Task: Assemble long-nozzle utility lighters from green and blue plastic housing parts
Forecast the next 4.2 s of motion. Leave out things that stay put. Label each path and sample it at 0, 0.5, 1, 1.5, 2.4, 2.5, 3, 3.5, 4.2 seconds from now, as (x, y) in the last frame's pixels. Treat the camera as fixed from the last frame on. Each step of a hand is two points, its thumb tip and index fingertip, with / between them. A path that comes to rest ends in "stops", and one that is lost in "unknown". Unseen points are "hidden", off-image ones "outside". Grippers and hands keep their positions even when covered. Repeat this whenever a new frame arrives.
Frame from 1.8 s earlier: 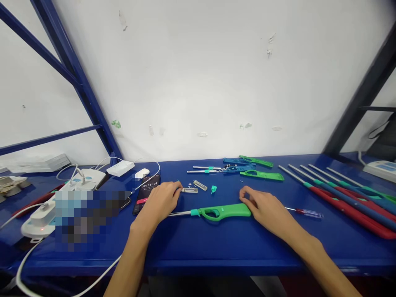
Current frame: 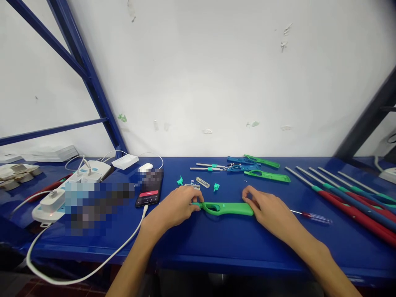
green long-nozzle utility lighter: (212, 209) (213, 208) (214, 208) (212, 207) (220, 206) (220, 202) (224, 207) (222, 207) (217, 207)
left hand: (197, 207)/(203, 207) (197, 207)/(201, 206) (197, 205)/(201, 206) (197, 204)/(201, 204) (208, 203)/(213, 196) (209, 202)/(212, 199) (212, 202)/(210, 215) (212, 206)/(213, 211) (210, 203)/(213, 200)
right hand: (247, 197)/(245, 200) (240, 196)/(245, 205) (242, 194)/(242, 200) (240, 196)/(243, 204) (231, 214)/(238, 211) (233, 211)/(235, 205) (237, 213)/(232, 212) (234, 212)/(231, 214) (251, 189)/(246, 192)

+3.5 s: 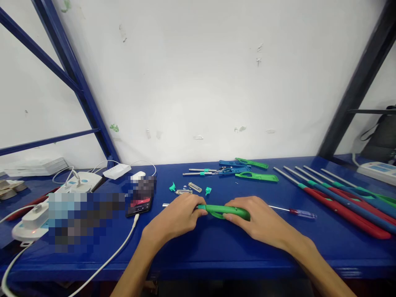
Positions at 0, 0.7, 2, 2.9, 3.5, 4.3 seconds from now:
green long-nozzle utility lighter: (213, 210) (209, 211) (205, 211) (202, 205) (200, 205) (202, 209)
tiny metal screw: (236, 183) hidden hidden (238, 195) (243, 198) (245, 199)
left hand: (204, 210)/(205, 216) (202, 207)/(205, 204) (219, 212)/(220, 199) (231, 206)/(231, 196) (233, 210)/(238, 205) (244, 216)/(248, 211)
right hand: (225, 214)/(223, 217) (241, 190)/(237, 194) (233, 187)/(236, 183) (236, 197)/(237, 199) (244, 199)/(245, 203) (245, 200)/(246, 202)

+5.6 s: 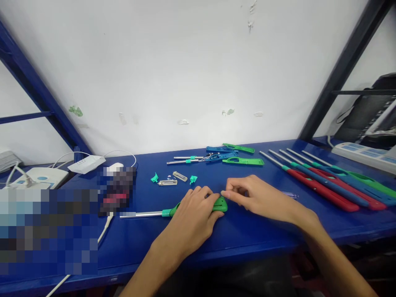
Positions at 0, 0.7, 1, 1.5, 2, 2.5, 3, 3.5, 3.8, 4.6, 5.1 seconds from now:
left hand: (221, 211)/(222, 205) (221, 210)/(217, 208) (219, 209)/(216, 210) (214, 206)/(215, 204) (213, 206)/(214, 205) (214, 207)/(213, 203) stops
right hand: (223, 195)/(235, 204) (217, 198)/(227, 208) (214, 199)/(227, 208) (214, 193)/(225, 206) (210, 196)/(226, 208) (215, 198)/(227, 210) (218, 196)/(225, 207) (216, 195)/(226, 204) (216, 189)/(220, 198) (216, 194)/(214, 200) (214, 195)/(215, 200)

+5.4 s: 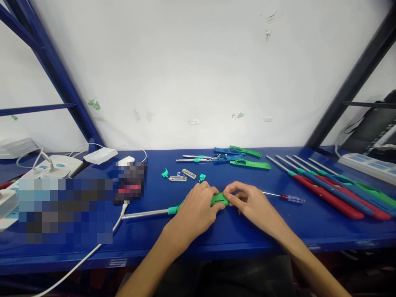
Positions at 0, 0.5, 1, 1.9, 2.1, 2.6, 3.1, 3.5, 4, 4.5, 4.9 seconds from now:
right hand: (224, 194)/(224, 198) (225, 188)/(222, 190) (223, 192)/(223, 194) (225, 191)/(225, 198) (228, 189)/(224, 186) (229, 187)/(227, 190) (223, 194)/(225, 196) (227, 190)/(224, 195) (230, 189)/(225, 196) (226, 195)/(219, 195) (228, 197)/(220, 196)

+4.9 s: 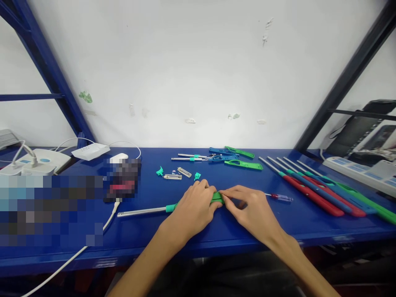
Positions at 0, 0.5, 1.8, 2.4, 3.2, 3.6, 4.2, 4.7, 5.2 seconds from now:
small screwdriver with purple handle: (274, 196) (274, 196) (253, 173) (242, 177) (234, 176) (233, 177) (230, 179) stops
right hand: (223, 196)/(215, 195) (224, 198)/(214, 196) (257, 160)/(251, 169) (245, 167)/(240, 176) (231, 174)/(230, 156) (235, 171)/(232, 162) (235, 174)/(229, 167) (230, 177)/(226, 175) (231, 174)/(226, 165)

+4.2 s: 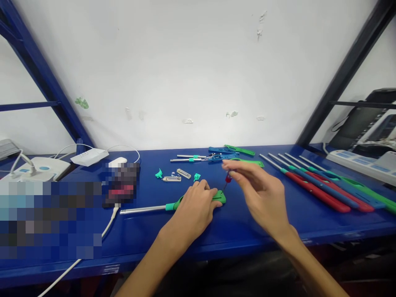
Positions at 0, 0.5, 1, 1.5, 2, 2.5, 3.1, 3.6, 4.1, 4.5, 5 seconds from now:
right hand: (233, 174)/(226, 167) (228, 177)/(224, 175) (230, 174)/(223, 166) (230, 178)/(215, 161) (229, 169)/(217, 160) (231, 169)/(217, 163) (227, 172)/(221, 163) (227, 172)/(219, 160) (229, 171)/(220, 166) (223, 174)/(226, 172) (223, 175)/(222, 173)

